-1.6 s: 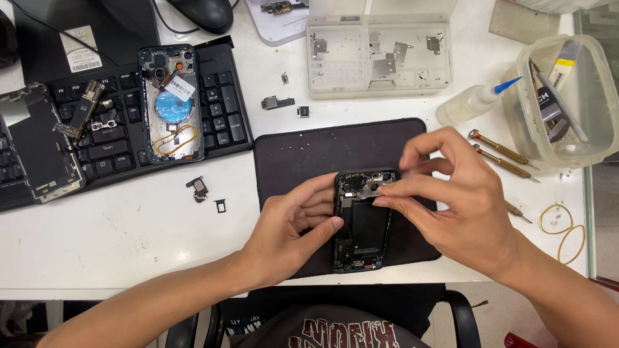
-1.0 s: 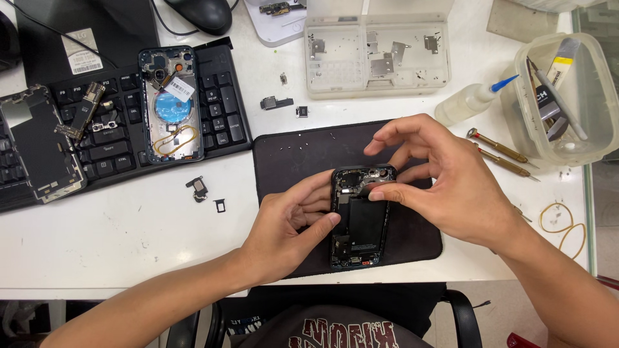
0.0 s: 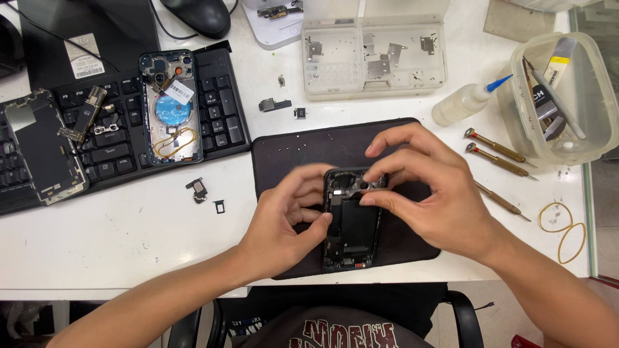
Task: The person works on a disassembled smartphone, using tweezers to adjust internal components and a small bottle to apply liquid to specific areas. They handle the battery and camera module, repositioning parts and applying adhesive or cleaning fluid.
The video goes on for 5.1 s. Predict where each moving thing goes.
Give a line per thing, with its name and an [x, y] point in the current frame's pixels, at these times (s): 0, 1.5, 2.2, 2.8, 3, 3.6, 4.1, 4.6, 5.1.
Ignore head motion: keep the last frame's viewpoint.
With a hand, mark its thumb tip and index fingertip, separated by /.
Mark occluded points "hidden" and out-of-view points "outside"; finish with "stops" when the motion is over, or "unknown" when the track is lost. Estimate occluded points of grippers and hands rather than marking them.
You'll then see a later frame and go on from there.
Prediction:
opened smartphone with black battery: [353, 219] [339, 220] [338, 221] [338, 221] [338, 220] [342, 222] [347, 222] [348, 228] [337, 228]
squeeze bottle with blue nozzle: [462, 103] [426, 177] [406, 183] [406, 186] [433, 175] [461, 106] stops
thin metal pry blade: [362, 194] [353, 187] [352, 185] [353, 186] [352, 188] [358, 193] [352, 194] [362, 206] [356, 205]
left hand: [333, 216]/[338, 170] [343, 185]/[333, 172] [344, 185]/[334, 172] [343, 187]/[333, 172] [343, 188]/[334, 173] [346, 196]/[340, 176] [334, 186]/[351, 176] [319, 197]/[362, 156] [319, 197]/[366, 159]
right hand: [366, 201]/[369, 181] [424, 191]/[422, 157] [412, 195]/[395, 172] [414, 195]/[398, 172] [435, 186]/[437, 154] [450, 126]/[487, 86] [359, 205]/[357, 189] [378, 205]/[376, 192] [378, 205]/[369, 193]

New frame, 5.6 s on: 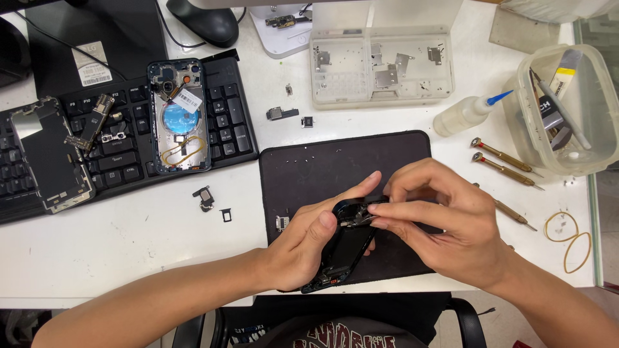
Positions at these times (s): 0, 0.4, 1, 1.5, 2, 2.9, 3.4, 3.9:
left hand: [327, 215]/[373, 176] [331, 208]/[373, 175] [327, 199]/[367, 167] [322, 196]/[365, 167] [327, 198]/[369, 170] [331, 199]/[372, 176] [329, 196]/[372, 177] [320, 190]/[364, 163]
right hand: [378, 224]/[376, 207] [379, 220]/[381, 205] [376, 223]/[387, 211] [373, 219]/[378, 208] [374, 217]/[383, 179] [371, 216]/[366, 173] [370, 213]/[365, 175] [374, 221]/[381, 204]

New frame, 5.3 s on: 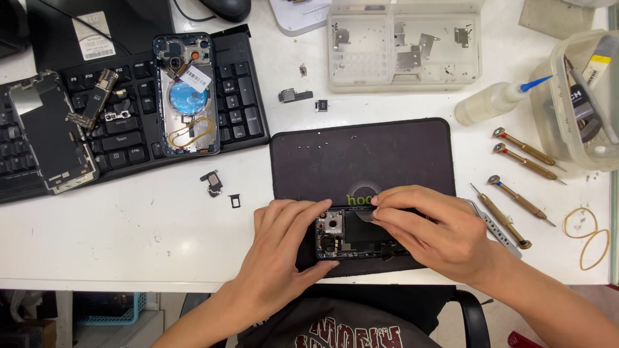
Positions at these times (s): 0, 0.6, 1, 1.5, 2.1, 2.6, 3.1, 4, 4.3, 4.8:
squeeze bottle with blue nozzle: [487, 103] [487, 103] [487, 103] [487, 103] [487, 103] [487, 103] [487, 103] [505, 125] [455, 194] [442, 201]
thin metal pry blade: [368, 216] [364, 219] [360, 212] [359, 206] [356, 204] [364, 197] stops
left hand: [334, 269]/[327, 202] [334, 270]/[327, 204] [334, 270]/[328, 207] [333, 271]/[327, 208] [335, 273]/[326, 208] [338, 280]/[347, 201] [343, 274]/[354, 208] [342, 274]/[359, 205] stops
right hand: [376, 223]/[383, 212] [370, 226]/[376, 213] [371, 219]/[369, 203] [365, 209]/[362, 196] [360, 211]/[361, 199] [361, 211]/[364, 190] [362, 212]/[362, 179] [479, 141]/[505, 101] [455, 211]/[448, 170] [447, 225]/[418, 188]

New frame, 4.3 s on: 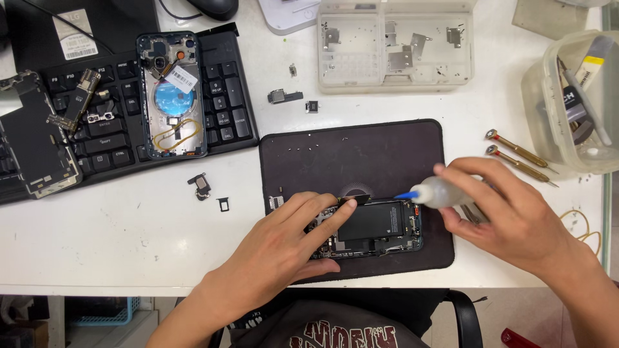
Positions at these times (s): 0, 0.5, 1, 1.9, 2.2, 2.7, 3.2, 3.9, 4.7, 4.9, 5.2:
squeeze bottle with blue nozzle: [447, 190] [433, 197] [431, 199] [470, 168] [480, 116] [475, 113] stops
thin metal pry blade: [357, 199] [357, 197] [356, 196] [357, 200] [356, 202] [353, 197] [350, 193] [350, 190] stops
left hand: [334, 270]/[354, 202] [335, 271]/[353, 200] [333, 271]/[352, 199] [333, 272]/[351, 204] [335, 273]/[351, 209] [333, 268]/[330, 191] [331, 268]/[330, 190] [332, 268]/[332, 195] stops
right hand: [446, 208]/[441, 167] [438, 221]/[411, 185] [438, 225]/[411, 188] [461, 186]/[473, 144] [467, 132]/[504, 100] [472, 155]/[535, 109] [356, 202]/[354, 182] [352, 194]/[353, 185] stops

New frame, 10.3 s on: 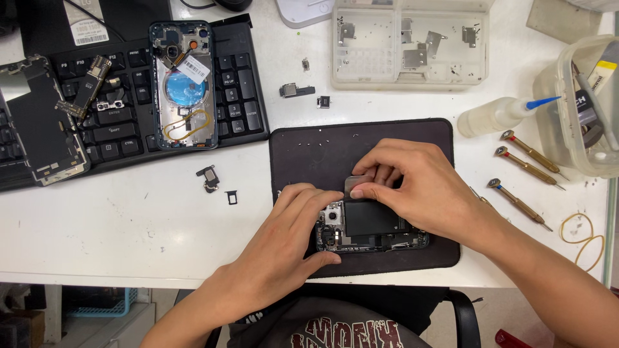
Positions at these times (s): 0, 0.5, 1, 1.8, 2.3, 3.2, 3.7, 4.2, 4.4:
thin metal pry blade: [359, 187] [355, 186] [356, 186] [384, 194] [404, 190] [401, 190] [394, 186] stops
right hand: [354, 192]/[358, 175] [349, 193]/[361, 174] [350, 192]/[363, 178] [389, 199]/[392, 189] [403, 198]/[405, 189] [395, 196]/[398, 184] [389, 188]/[395, 181] [387, 189]/[397, 166] [386, 190]/[396, 165]

